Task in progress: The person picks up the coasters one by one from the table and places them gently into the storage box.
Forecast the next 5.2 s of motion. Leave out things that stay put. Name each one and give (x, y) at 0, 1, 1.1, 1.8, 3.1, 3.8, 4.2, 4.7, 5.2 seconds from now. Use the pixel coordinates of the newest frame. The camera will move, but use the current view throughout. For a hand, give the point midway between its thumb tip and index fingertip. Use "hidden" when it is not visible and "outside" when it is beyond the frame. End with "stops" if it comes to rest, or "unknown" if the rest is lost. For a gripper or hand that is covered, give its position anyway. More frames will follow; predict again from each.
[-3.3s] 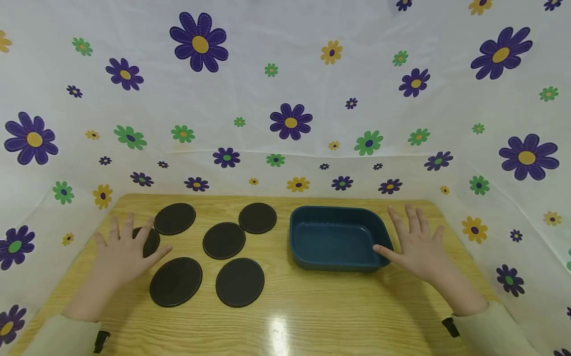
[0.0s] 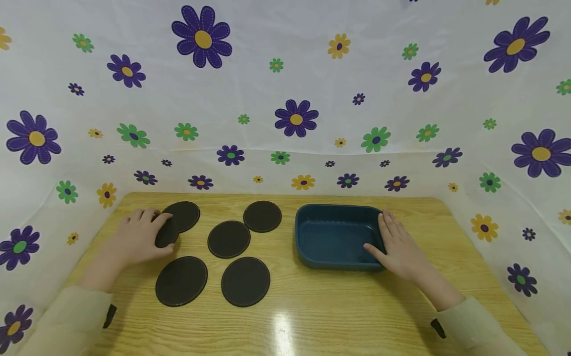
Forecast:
round black coaster: (161, 231) (225, 219) (235, 218) (274, 221) (327, 233) (323, 244) stops
left hand: (179, 229) (241, 218) (250, 217) (287, 220) (341, 231) (335, 233) (324, 226) (296, 219) (264, 216)

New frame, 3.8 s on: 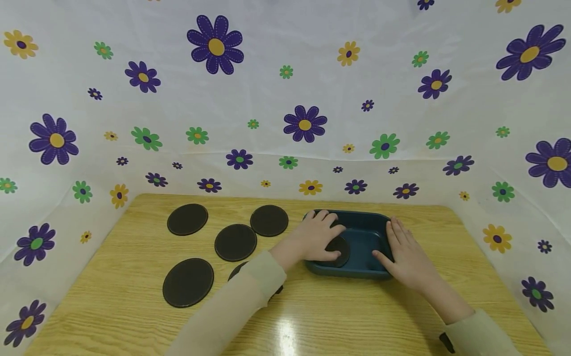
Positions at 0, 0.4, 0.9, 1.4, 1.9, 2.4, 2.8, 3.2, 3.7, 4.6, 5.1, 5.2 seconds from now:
round black coaster: (187, 220) (187, 220) (187, 220) (187, 220) (187, 220) (187, 220) (187, 220) (190, 219) (191, 217) (206, 213) (225, 214) (230, 215)
left hand: (342, 239) (331, 231) (303, 223) (271, 220) (240, 217) (220, 219) (211, 217) (209, 214) (209, 214) (222, 212) (241, 214) (245, 214)

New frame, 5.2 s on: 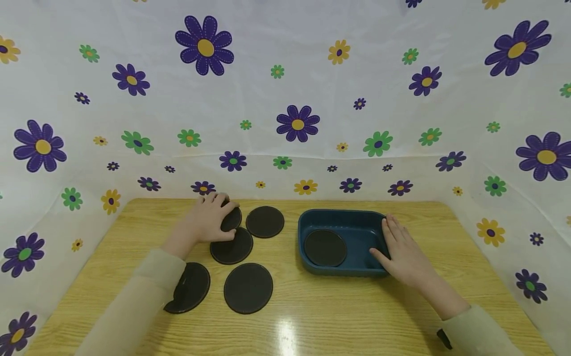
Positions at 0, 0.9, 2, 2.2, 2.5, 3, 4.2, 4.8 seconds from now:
round black coaster: (224, 218) (270, 222) (327, 236) (329, 238) (331, 241) (327, 244) stops
left hand: (240, 216) (285, 223) (340, 240) (343, 242) (345, 242) (341, 239) (292, 217) (285, 218)

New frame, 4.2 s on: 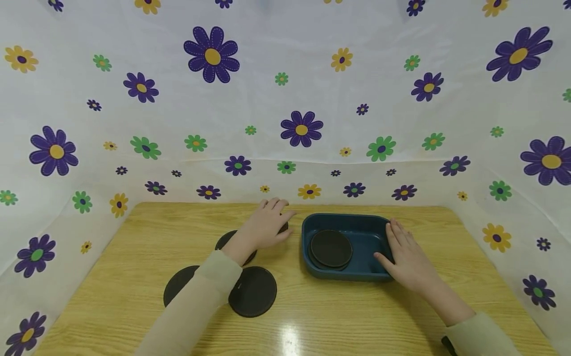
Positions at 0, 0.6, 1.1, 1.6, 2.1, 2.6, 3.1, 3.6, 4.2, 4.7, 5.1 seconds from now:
round black coaster: (269, 225) (269, 225) (269, 225) (270, 226) (269, 227) (271, 224) (284, 222) (304, 228) (332, 241) (337, 245) (333, 249)
left hand: (296, 220) (288, 221) (288, 224) (287, 225) (286, 227) (287, 226) (298, 226) (318, 232) (345, 246) (352, 248) (352, 247)

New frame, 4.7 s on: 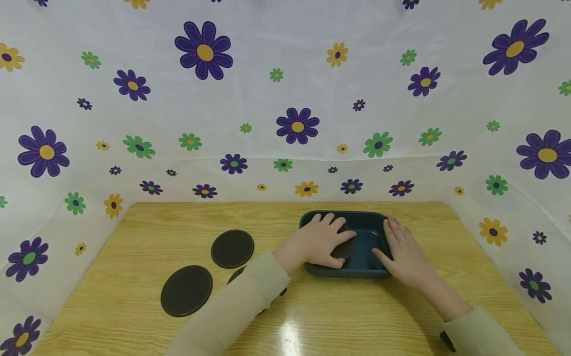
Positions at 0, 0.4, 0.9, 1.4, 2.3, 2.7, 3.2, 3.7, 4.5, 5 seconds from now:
round black coaster: (233, 249) (233, 249) (233, 249) (233, 249) (233, 249) (233, 249) (233, 249) (232, 248) (232, 244) (245, 234)
left hand: (350, 245) (350, 244) (340, 241) (328, 241) (286, 242) (266, 241) (256, 244) (253, 245) (251, 242) (264, 235)

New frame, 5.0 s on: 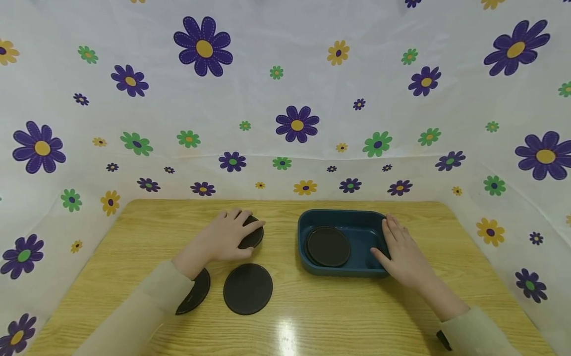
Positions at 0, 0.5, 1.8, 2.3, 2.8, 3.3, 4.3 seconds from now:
round black coaster: (244, 232) (265, 230) (316, 238) (331, 240) (333, 243) (328, 246) (328, 246)
left hand: (262, 234) (282, 233) (331, 240) (345, 242) (348, 245) (341, 245) (310, 263)

